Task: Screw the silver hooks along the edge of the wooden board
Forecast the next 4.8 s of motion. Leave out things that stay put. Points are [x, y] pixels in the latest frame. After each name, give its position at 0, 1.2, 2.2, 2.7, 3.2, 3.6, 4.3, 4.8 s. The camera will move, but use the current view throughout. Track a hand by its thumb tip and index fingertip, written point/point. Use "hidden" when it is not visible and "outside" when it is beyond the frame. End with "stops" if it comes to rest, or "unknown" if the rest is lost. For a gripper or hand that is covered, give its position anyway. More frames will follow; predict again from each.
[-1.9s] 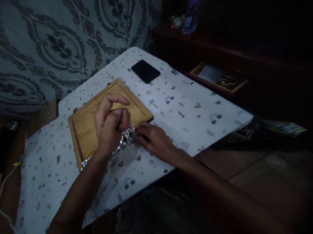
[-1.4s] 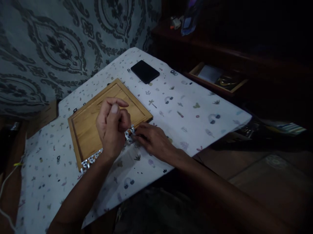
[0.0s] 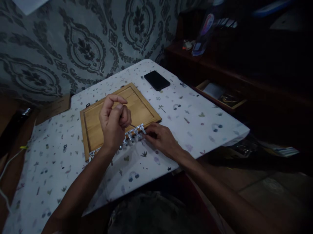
small screwdriver: [130, 125] [142, 118] [141, 120] [143, 119] [145, 118] [146, 117] [144, 118] [143, 115]
left hand: [127, 101]/[125, 105] [153, 103]/[152, 104] [142, 104]/[140, 105] [143, 103]/[139, 106] [147, 105]/[144, 107] [152, 107]/[151, 107] [147, 94]/[142, 104] [156, 95]/[150, 108]

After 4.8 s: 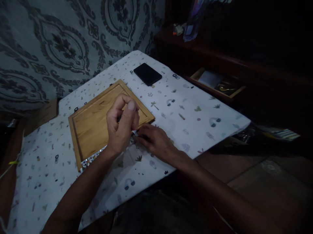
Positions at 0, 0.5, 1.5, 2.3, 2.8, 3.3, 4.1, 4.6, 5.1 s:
left hand: [137, 98]/[134, 112] [125, 95]/[122, 108] [123, 101]/[121, 109] [137, 100]/[136, 104] [141, 108]/[140, 109] [118, 105]/[114, 109] [117, 103]/[113, 110] [111, 103]/[110, 108] [101, 100]/[109, 112]

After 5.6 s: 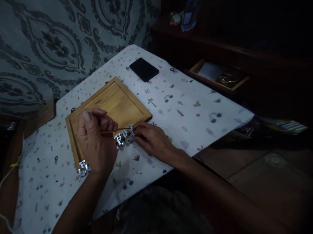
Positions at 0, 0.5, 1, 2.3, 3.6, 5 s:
small screwdriver: [116, 130] [119, 130] [121, 127] [121, 122] [116, 127] [118, 125]
left hand: [86, 104]/[104, 117] [100, 107]/[109, 121] [112, 100]/[114, 117] [133, 101]/[128, 119] [100, 97]/[103, 115] [122, 106]/[122, 122]

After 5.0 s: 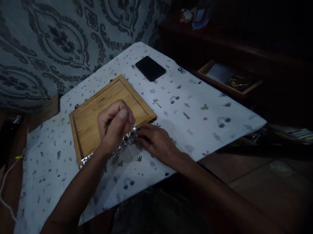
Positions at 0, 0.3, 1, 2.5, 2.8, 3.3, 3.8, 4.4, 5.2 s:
small screwdriver: [123, 126] [127, 125] [126, 125] [128, 125] [128, 123] [125, 122] [127, 119] [127, 120] [125, 125]
left hand: [129, 106]/[127, 122] [130, 104]/[126, 121] [113, 94]/[115, 118] [119, 96]/[121, 116] [122, 95]/[123, 112] [128, 99]/[128, 114] [129, 100]/[130, 113] [129, 101]/[128, 109] [110, 97]/[111, 104]

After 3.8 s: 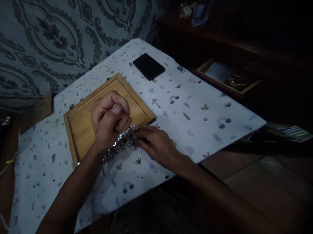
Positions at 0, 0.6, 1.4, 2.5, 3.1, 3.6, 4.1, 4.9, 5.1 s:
small screwdriver: [126, 124] [125, 125] [123, 129] [127, 133] [128, 130] [128, 131] [120, 131] [107, 146] [100, 150]
left hand: [127, 103]/[128, 117] [128, 104]/[126, 113] [106, 99]/[108, 107] [119, 100]/[119, 113] [138, 105]/[132, 111] [138, 109]/[133, 115] [109, 104]/[101, 113] [97, 122]/[96, 127] [93, 126]/[91, 131]
right hand: [135, 140]/[133, 141] [135, 139]/[134, 141] [135, 139]/[133, 139] [135, 140]/[132, 140] [135, 140]/[133, 141] [136, 139]/[133, 140] [134, 140]/[132, 140] [136, 138]/[136, 134] [133, 143]/[131, 142]

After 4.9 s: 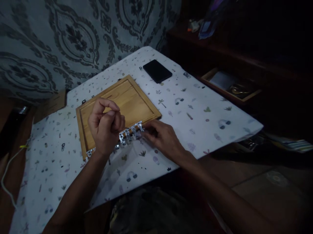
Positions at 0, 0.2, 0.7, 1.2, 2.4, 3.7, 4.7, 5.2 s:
small screwdriver: [125, 127] [118, 131] [113, 128] [116, 127] [121, 122] [119, 121] [128, 120] [128, 121]
left hand: [120, 106]/[117, 112] [115, 111]/[113, 115] [114, 109]/[111, 113] [116, 106]/[114, 111] [129, 104]/[128, 108] [115, 98]/[110, 105] [129, 104]/[126, 107] [135, 106]/[134, 110]
right hand: [143, 132]/[142, 129] [140, 136]/[138, 135] [139, 138]/[136, 138] [138, 138]/[135, 138] [138, 137]/[136, 139] [143, 132]/[142, 134] stops

